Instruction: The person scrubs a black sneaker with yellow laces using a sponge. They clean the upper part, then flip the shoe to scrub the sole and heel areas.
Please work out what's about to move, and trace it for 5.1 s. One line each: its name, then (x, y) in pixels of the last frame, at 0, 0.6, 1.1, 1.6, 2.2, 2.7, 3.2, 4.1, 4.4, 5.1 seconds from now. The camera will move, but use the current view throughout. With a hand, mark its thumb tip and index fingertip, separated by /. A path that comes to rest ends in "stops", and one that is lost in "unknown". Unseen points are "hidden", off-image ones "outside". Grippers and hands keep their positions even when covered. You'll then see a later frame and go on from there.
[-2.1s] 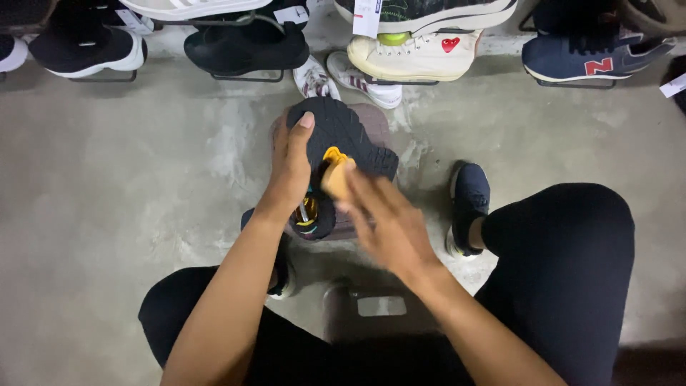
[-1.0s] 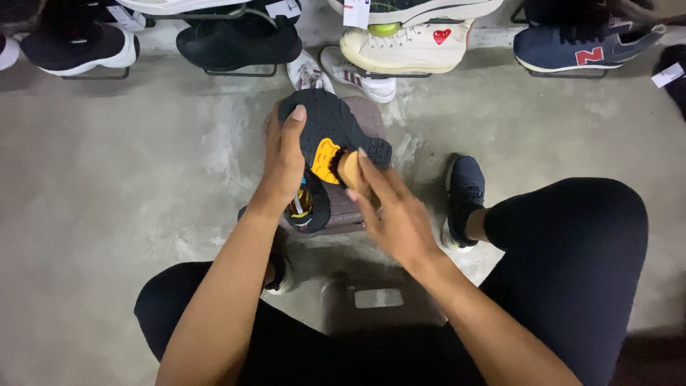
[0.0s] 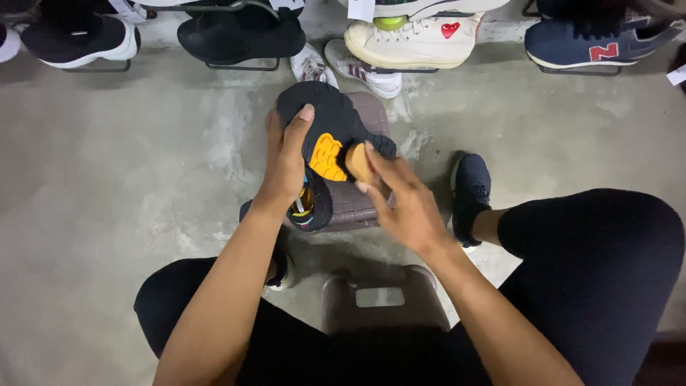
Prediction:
black sneaker with yellow sole patch: (332, 129) (332, 139) (335, 142) (338, 160) (348, 179) (350, 167) (352, 164) (347, 156) (349, 157) (338, 141)
wooden shoe brush: (361, 165) (376, 123) (376, 115) (374, 136) (383, 154) (392, 145) (386, 129) (385, 147) (389, 131) (363, 179)
left hand: (312, 113)/(297, 89) (305, 119)/(307, 91) (321, 135)/(316, 99) (342, 155)/(315, 127) (343, 176)/(318, 133) (344, 159)/(320, 118) (349, 156)/(326, 114) (338, 145)/(315, 106) (341, 151)/(316, 110) (320, 129)/(301, 116)
right hand: (364, 186)/(366, 147) (372, 135)/(387, 104) (370, 128)/(389, 98) (369, 153)/(387, 115) (383, 182)/(386, 137) (390, 167)/(400, 130) (387, 151)/(395, 108) (392, 170)/(389, 134) (401, 154)/(397, 115) (372, 200)/(370, 164)

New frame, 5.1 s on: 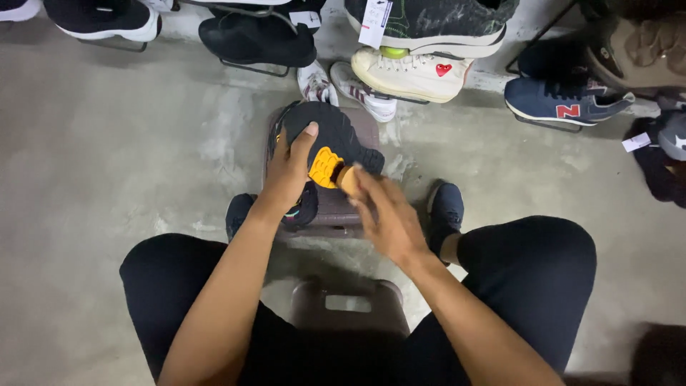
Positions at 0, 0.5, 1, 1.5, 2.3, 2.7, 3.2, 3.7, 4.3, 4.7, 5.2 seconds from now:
wooden shoe brush: (349, 181) (354, 178) (351, 179) (351, 176) (359, 150) (358, 156) (382, 149) (375, 150) stops
left hand: (320, 125)/(302, 115) (318, 122)/(302, 111) (322, 122)/(302, 115) (334, 118)/(309, 109) (332, 126)/(308, 114) (341, 156)/(309, 111) (352, 161)/(316, 114) (341, 143)/(321, 106) (336, 151)/(316, 113) (331, 154)/(311, 116) (339, 126)/(323, 109)
right hand: (355, 202)/(358, 168) (356, 197)/(363, 164) (358, 197)/(353, 165) (358, 192)/(355, 163) (361, 170)/(367, 138) (359, 177)/(369, 142) (381, 165)/(391, 141) (370, 169)/(387, 137) (377, 170)/(385, 146) (375, 168)/(386, 140) (370, 167)/(385, 140)

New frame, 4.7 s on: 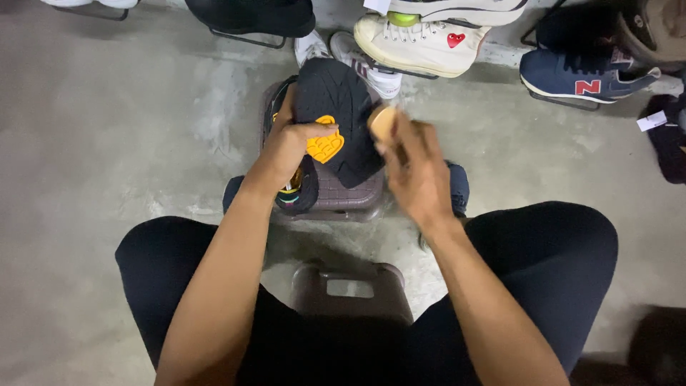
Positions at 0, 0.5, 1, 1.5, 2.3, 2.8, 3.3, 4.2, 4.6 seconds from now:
black sneaker with yellow sole patch: (338, 120) (344, 116) (333, 103) stops
wooden shoe brush: (383, 124) (379, 127) (344, 151) (338, 156) (359, 165) (369, 163) (354, 141) (383, 128) (388, 129)
left hand: (333, 130)/(310, 87) (343, 98)/(324, 79) (325, 85)/(304, 74) (319, 83)/(297, 81) (322, 81)/(299, 78) (319, 82)/(295, 82) (328, 80)/(304, 76) (330, 84)/(311, 78) (335, 86)/(310, 81)
right hand: (381, 146)/(395, 115) (376, 146)/(394, 115) (351, 174)/(352, 146) (340, 176)/(350, 136) (355, 187)/(370, 155) (361, 179)/(379, 153) (349, 160)/(370, 123) (372, 141)/(392, 123) (381, 138)/(401, 118)

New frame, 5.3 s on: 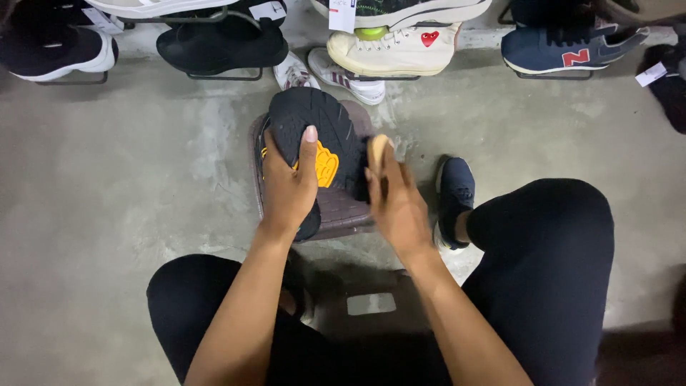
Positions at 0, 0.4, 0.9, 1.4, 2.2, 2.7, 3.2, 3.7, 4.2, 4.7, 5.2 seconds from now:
wooden shoe brush: (377, 157) (380, 159) (369, 167) (341, 195) (353, 190) (379, 158) (392, 161) (365, 149) (357, 147) (374, 149) (379, 152)
left hand: (319, 129)/(296, 123) (313, 125)/(285, 120) (308, 122)/(281, 115) (299, 118)/(272, 115) (323, 132)/(277, 116) (326, 133)/(266, 120) (323, 138)/(269, 122) (324, 141)/(278, 123) (329, 140)/(276, 120) (324, 143)/(275, 123) (323, 142)/(272, 125)
right hand: (369, 176)/(387, 147) (373, 177)/(389, 148) (363, 186)/(381, 158) (339, 216)/(350, 182) (343, 213)/(356, 179) (374, 175)/(389, 149) (379, 168)/(399, 152) (360, 171)/(378, 142) (361, 165)/(362, 138) (381, 168)/(377, 137) (387, 170)/(383, 141)

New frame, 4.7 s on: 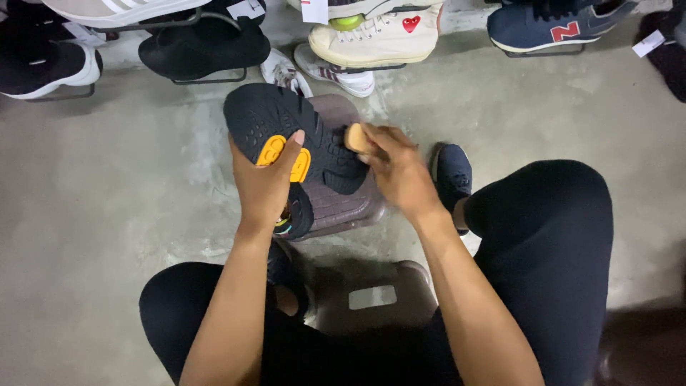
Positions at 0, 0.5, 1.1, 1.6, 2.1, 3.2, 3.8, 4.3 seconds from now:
wooden shoe brush: (358, 138) (364, 141) (333, 142) (366, 177) (352, 181) (335, 178) (349, 179) (353, 183)
left hand: (304, 136)/(254, 119) (303, 135)/(252, 121) (302, 132)/(253, 119) (296, 128)/(251, 120) (293, 127)/(252, 118) (296, 129)/(254, 119) (294, 130)/(250, 121) (301, 126)/(253, 117)
right hand: (367, 158)/(360, 127) (373, 159)/(366, 129) (336, 156)/(333, 125) (352, 186)/(371, 166) (340, 193)/(359, 169) (347, 194)/(341, 166) (357, 197)/(354, 167) (362, 201)/(359, 173)

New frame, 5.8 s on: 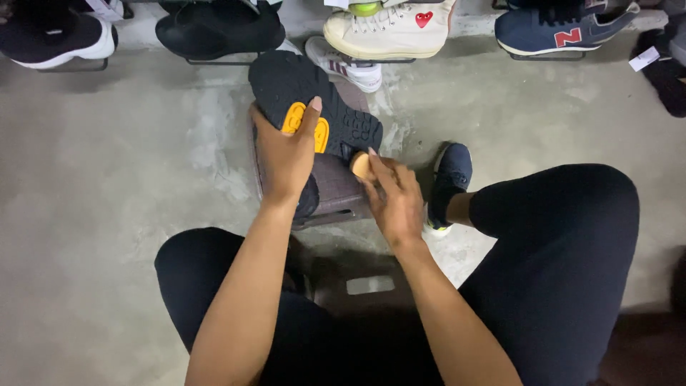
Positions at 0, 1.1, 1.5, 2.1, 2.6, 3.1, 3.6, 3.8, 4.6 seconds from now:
black sneaker with yellow sole patch: (314, 107) (333, 101) (280, 77) (221, 57) (218, 54) (178, 56) (174, 56) (173, 57) (163, 62)
wooden shoe brush: (362, 166) (385, 162) (382, 101) (343, 32) (302, 12) (266, 61) (245, 79) (242, 91) (262, 55)
left hand: (317, 95)/(274, 95) (347, 110)/(300, 87) (269, 69)/(268, 84) (166, 45)/(192, 59) (222, 48)/(208, 59) (172, 52)/(179, 75) (186, 69)/(174, 74) (185, 65)/(171, 71) (157, 63)/(158, 82)
right hand: (364, 181)/(370, 156) (378, 161)/(396, 146) (400, 84)/(390, 87) outside outside (266, 73)/(258, 30) (253, 97)/(235, 61) (250, 111)/(228, 74) (260, 82)/(246, 52)

